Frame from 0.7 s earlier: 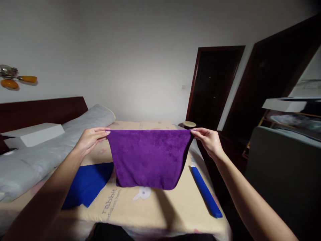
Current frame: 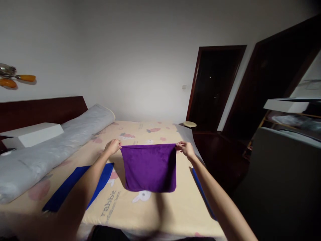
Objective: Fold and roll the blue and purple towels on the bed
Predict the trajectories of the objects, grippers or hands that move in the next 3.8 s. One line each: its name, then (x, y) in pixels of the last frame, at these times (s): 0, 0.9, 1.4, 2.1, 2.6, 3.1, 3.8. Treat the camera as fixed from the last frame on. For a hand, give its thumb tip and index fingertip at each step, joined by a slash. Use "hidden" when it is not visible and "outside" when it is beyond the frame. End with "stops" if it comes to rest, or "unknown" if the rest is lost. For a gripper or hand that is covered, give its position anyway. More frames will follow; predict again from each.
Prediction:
purple towel: (149, 167) (153, 190) (153, 194) stops
left hand: (123, 146)/(121, 147) (121, 213)/(126, 216) (141, 211)/(143, 208) (134, 210)/(132, 198) (142, 204)/(141, 194) (146, 197)/(149, 187) (147, 192)/(150, 183)
right hand: (174, 141)/(177, 145) (188, 213)/(182, 216) (170, 211)/(168, 209) (170, 211)/(174, 202) (161, 203)/(163, 194) (150, 198)/(150, 189) (149, 193)/(147, 184)

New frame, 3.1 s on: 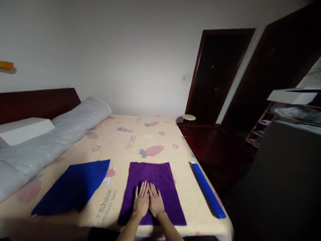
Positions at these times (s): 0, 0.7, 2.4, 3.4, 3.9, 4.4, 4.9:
left hand: (145, 196)/(147, 185) (145, 189)/(148, 180) unknown
right hand: (149, 197)/(149, 187) (147, 192)/(146, 182) (168, 168)/(166, 167) (154, 173)/(155, 167) (160, 171)/(163, 165) (166, 178)/(168, 171) (160, 188)/(161, 179)

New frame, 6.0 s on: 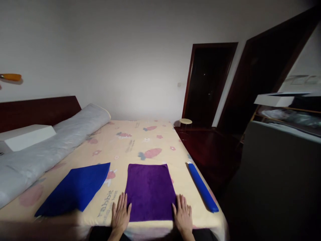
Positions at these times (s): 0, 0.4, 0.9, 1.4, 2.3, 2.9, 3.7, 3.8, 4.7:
left hand: (131, 205)/(129, 194) (144, 215)/(147, 203) (137, 220)/(138, 206) (125, 224)/(132, 212) (120, 213)/(122, 212) (122, 213)/(126, 212) (133, 210)/(136, 208) (134, 210)/(136, 210) (139, 208)/(136, 209)
right hand: (171, 206)/(176, 196) (147, 222)/(145, 206) (175, 228)/(171, 211) (182, 224)/(173, 212) (177, 205)/(177, 208) (180, 207)/(177, 207) (173, 207)/(173, 207) (173, 208)/(172, 207) (168, 208)/(167, 211)

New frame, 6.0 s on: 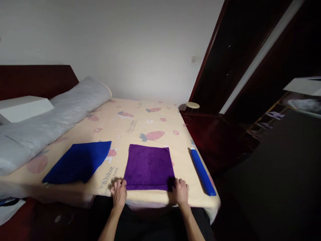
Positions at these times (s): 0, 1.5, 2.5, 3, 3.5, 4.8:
left hand: (123, 187)/(126, 185) (154, 198)/(156, 185) (122, 191)/(124, 188) (122, 187)/(125, 187) (121, 181)/(123, 179) (138, 183)/(143, 182)
right hand: (175, 186)/(174, 183) (158, 198)/(159, 186) (177, 197)/(171, 187) (174, 187)/(172, 186) (175, 182)/(176, 180) (161, 185)/(157, 181)

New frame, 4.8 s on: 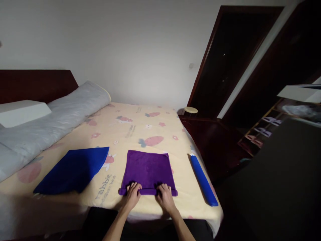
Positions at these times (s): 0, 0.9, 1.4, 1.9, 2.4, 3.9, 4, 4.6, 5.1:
left hand: (137, 193)/(142, 191) (138, 192)/(143, 184) (143, 190)/(149, 183) (139, 188)/(145, 177) (130, 184)/(133, 175) (142, 186)/(147, 176) (142, 186)/(145, 177) (130, 195)/(136, 187) (128, 194)/(135, 188)
right hand: (161, 194)/(157, 190) (161, 193)/(157, 185) (153, 195)/(148, 185) (154, 189)/(151, 182) (160, 184)/(161, 177) (149, 187)/(146, 178) (149, 187)/(147, 179) (168, 193)/(165, 187) (168, 193)/(164, 188)

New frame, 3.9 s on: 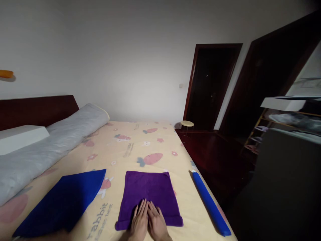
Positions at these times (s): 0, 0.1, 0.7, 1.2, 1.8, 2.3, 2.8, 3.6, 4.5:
purple towel: (149, 197) (149, 198) (149, 198) (149, 198) (149, 205) stops
left hand: (143, 216)/(148, 203) (143, 216)/(146, 204) (129, 229)/(135, 217) (126, 228)/(134, 219) outside/(128, 235) (121, 235)/(127, 227) (128, 232)/(131, 222) (127, 232)/(129, 216) (125, 235)/(132, 227)
right hand: (150, 217)/(146, 205) (150, 217)/(147, 206) (173, 224)/(168, 216) (173, 223)/(167, 217) (177, 237)/(171, 230) (179, 231)/(174, 225) (168, 235)/(162, 221) (175, 233)/(169, 214) (176, 233)/(169, 223)

